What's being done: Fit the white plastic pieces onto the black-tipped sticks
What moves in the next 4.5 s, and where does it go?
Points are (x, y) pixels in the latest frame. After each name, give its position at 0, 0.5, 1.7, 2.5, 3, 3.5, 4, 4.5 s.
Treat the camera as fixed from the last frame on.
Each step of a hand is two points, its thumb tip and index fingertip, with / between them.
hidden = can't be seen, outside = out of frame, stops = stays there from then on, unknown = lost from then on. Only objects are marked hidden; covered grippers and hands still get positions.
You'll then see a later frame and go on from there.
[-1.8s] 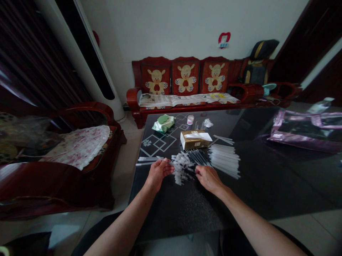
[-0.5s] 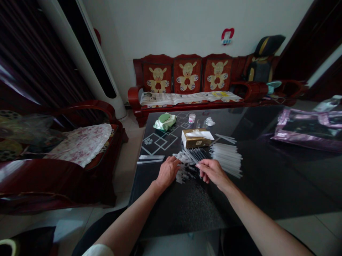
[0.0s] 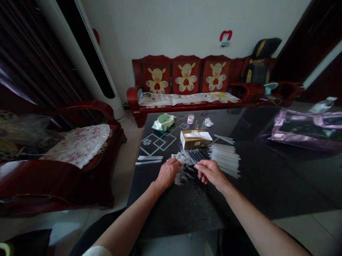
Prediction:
translucent white pen barrel: (190, 159) (187, 165) (178, 170) (177, 172) (180, 170) (182, 175) (153, 167) (153, 162)
small white pen cap: (178, 163) (173, 156) (171, 163) (171, 165) (173, 166) hidden hidden hidden
left hand: (180, 169)/(182, 167) (171, 159)/(174, 158) (171, 159)/(175, 164) (169, 161)/(173, 162) (173, 161)/(176, 163) (174, 174)/(179, 175) (147, 168)/(149, 167) (149, 164)/(151, 163)
right hand: (195, 165)/(195, 169) (196, 169)/(195, 172) (184, 176)/(185, 178) (183, 174)/(183, 184) (187, 171)/(186, 180) (190, 171)/(191, 181) (194, 170)/(193, 177) (197, 169)/(195, 175)

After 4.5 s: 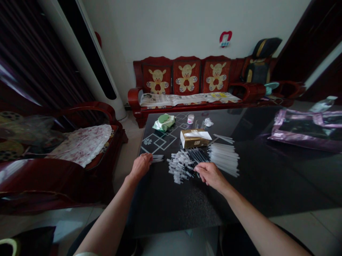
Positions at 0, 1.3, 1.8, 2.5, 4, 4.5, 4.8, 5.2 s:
translucent white pen barrel: hidden (223, 168) (187, 173) (180, 170) (171, 161) (183, 168) (182, 167) (177, 160)
thin black-tipped pen refill: hidden hidden hidden (197, 160) (192, 168) (191, 167) (190, 166) (189, 162)
left hand: (150, 163)/(152, 161) (177, 175)/(180, 174) (188, 173)/(187, 174) (174, 160)/(173, 164) (164, 157)/(164, 157) (174, 162)/(175, 163) (172, 163)/(174, 163) (167, 161)/(168, 160)
right hand: (196, 167)/(194, 173) (222, 168)/(221, 168) (188, 178)/(187, 179) (200, 162)/(201, 164) (199, 170)/(200, 174) (194, 170)/(189, 165) (195, 169)/(190, 165) (199, 164)/(195, 162)

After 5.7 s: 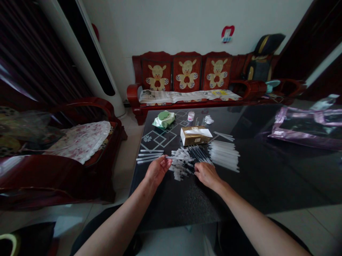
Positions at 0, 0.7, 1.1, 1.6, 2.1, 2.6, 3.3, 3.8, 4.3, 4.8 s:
small white pen tip: (194, 171) (191, 163) (190, 165) (190, 166) (190, 166) (191, 162) stops
left hand: (164, 157)/(166, 156) (167, 157)/(169, 156) (169, 157)/(170, 157) stops
right hand: (197, 173)/(196, 173) (193, 167)/(194, 167) (192, 167)/(193, 167) (192, 168)/(193, 169) (192, 167)/(193, 169) (191, 164)/(192, 161) (192, 163)/(192, 161) (192, 161)/(192, 160) stops

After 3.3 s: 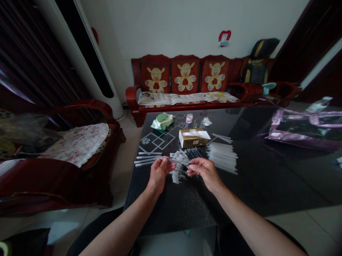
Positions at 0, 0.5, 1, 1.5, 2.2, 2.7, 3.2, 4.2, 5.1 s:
right hand: (190, 165)/(190, 163) (191, 164)/(191, 162) (191, 162)/(191, 162) (191, 163)/(191, 161) (194, 158)/(191, 165) (192, 160)/(190, 166) (192, 161)/(190, 166) (190, 164)/(190, 166) (190, 163)/(190, 168)

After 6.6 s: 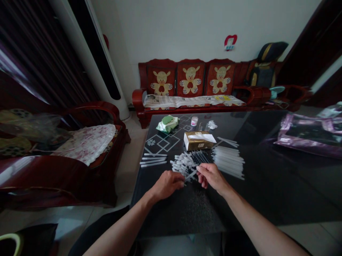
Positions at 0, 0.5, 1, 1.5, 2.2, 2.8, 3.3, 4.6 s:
translucent white pen barrel: (190, 176) (156, 166) (160, 162) (155, 164) stops
thin black-tipped pen refill: hidden hidden hidden hidden hidden hidden (205, 168) (182, 171)
left hand: (184, 184)/(187, 184) (151, 169)/(153, 167) (154, 164)/(156, 165) (165, 167)/(166, 164) (182, 176)/(184, 176) (182, 175)/(184, 177) (182, 175)/(185, 176) (175, 159)/(172, 164)
right hand: (196, 166)/(197, 174) (199, 164)/(197, 171) (209, 160)/(207, 167) (231, 167)/(231, 169) (220, 178)/(219, 178) (212, 169)/(210, 169) (211, 168)/(209, 168) (219, 175)/(219, 175)

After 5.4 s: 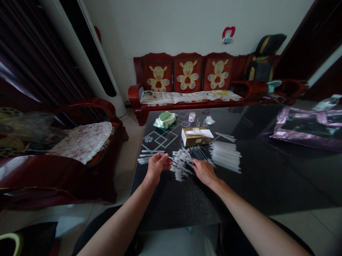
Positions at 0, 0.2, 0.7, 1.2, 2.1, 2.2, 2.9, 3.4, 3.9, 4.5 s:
thin black-tipped pen refill: (179, 165) (178, 165) (180, 165) (179, 164) (177, 164) (178, 163) (177, 161) (181, 166) (182, 167) (190, 192)
translucent white pen barrel: hidden hidden hidden hidden hidden hidden hidden (228, 167) (223, 165) (207, 160)
left hand: (169, 154)/(166, 158) (167, 153)/(163, 156) (167, 153)/(164, 156) (166, 152)/(164, 155) (166, 152)/(164, 154) (166, 152)/(165, 154) (164, 152)/(163, 153) (171, 155)/(169, 157) (171, 155)/(169, 157) (192, 171)/(193, 173)
right hand: (193, 166)/(193, 166) (194, 165)/(193, 167) (194, 166)/(193, 168) (188, 188)/(188, 187) (198, 174)/(197, 173) (198, 173)/(196, 173) (211, 162)/(210, 163) (229, 168)/(226, 168) (230, 168)/(226, 167) (207, 158)/(207, 161)

